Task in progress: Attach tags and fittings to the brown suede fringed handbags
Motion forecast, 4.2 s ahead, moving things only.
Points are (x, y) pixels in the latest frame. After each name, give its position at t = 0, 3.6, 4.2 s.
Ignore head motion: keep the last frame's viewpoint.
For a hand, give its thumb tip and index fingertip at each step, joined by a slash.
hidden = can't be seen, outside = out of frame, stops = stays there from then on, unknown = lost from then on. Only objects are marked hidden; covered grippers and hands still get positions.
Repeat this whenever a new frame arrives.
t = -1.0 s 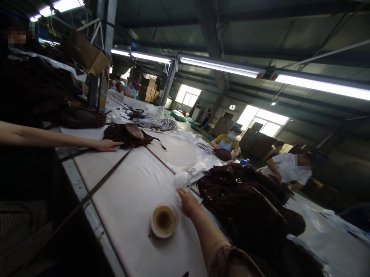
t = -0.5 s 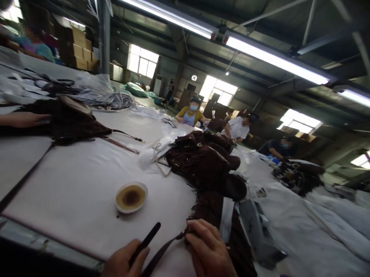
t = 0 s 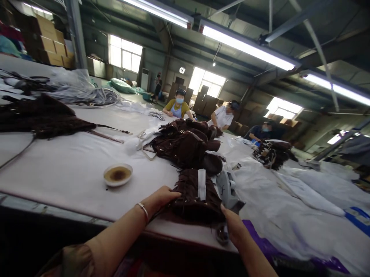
brown suede fringed handbag: (195, 195) (180, 164) (187, 194)
left hand: (181, 195)/(177, 198) (169, 140)/(166, 142) (184, 220)/(184, 222)
right hand: (220, 205)/(216, 207) (206, 190)/(196, 179) (214, 238)/(206, 230)

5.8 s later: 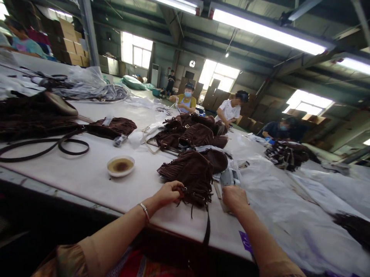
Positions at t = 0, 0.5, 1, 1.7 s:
left hand: (181, 194)/(184, 189) (183, 201)/(182, 195) (187, 199)/(182, 197) (191, 200)/(191, 211)
right hand: (222, 189)/(220, 192) (190, 202)/(186, 192) (223, 200)/(220, 196) (183, 204)/(180, 209)

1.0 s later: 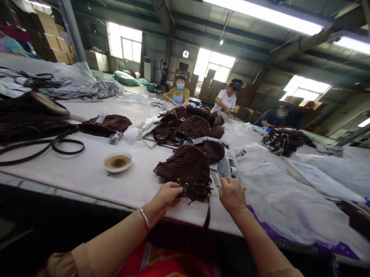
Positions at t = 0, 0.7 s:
left hand: (185, 189)/(180, 186) (189, 189)/(189, 199)
right hand: (220, 187)/(217, 183) (180, 192)/(179, 197)

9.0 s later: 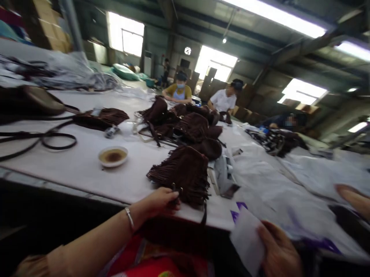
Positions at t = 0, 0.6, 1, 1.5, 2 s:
small white wrapping paper: hidden (186, 215) (186, 232) (175, 222) (180, 213)
left hand: (183, 194)/(180, 202) (180, 196)/(181, 202) (184, 194)/(178, 199) (181, 197)/(176, 198) (178, 201)/(177, 202)

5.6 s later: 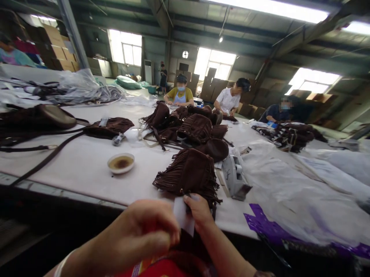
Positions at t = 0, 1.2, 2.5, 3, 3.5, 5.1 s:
small white wrapping paper: (184, 215) (188, 223) (190, 217) (188, 218) (182, 211) (180, 210)
right hand: (185, 197)/(185, 197) (187, 201)/(187, 199) (195, 199)/(196, 208) (189, 199)/(188, 205) (186, 203)/(184, 203) unknown

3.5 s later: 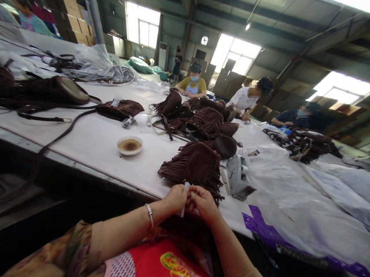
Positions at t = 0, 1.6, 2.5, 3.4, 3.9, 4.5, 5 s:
left hand: (193, 189)/(190, 199) (187, 187)/(184, 199) (181, 193)/(182, 188) (185, 188)/(184, 191) (186, 187)/(184, 191) (182, 195)/(185, 203) (181, 202)/(179, 212)

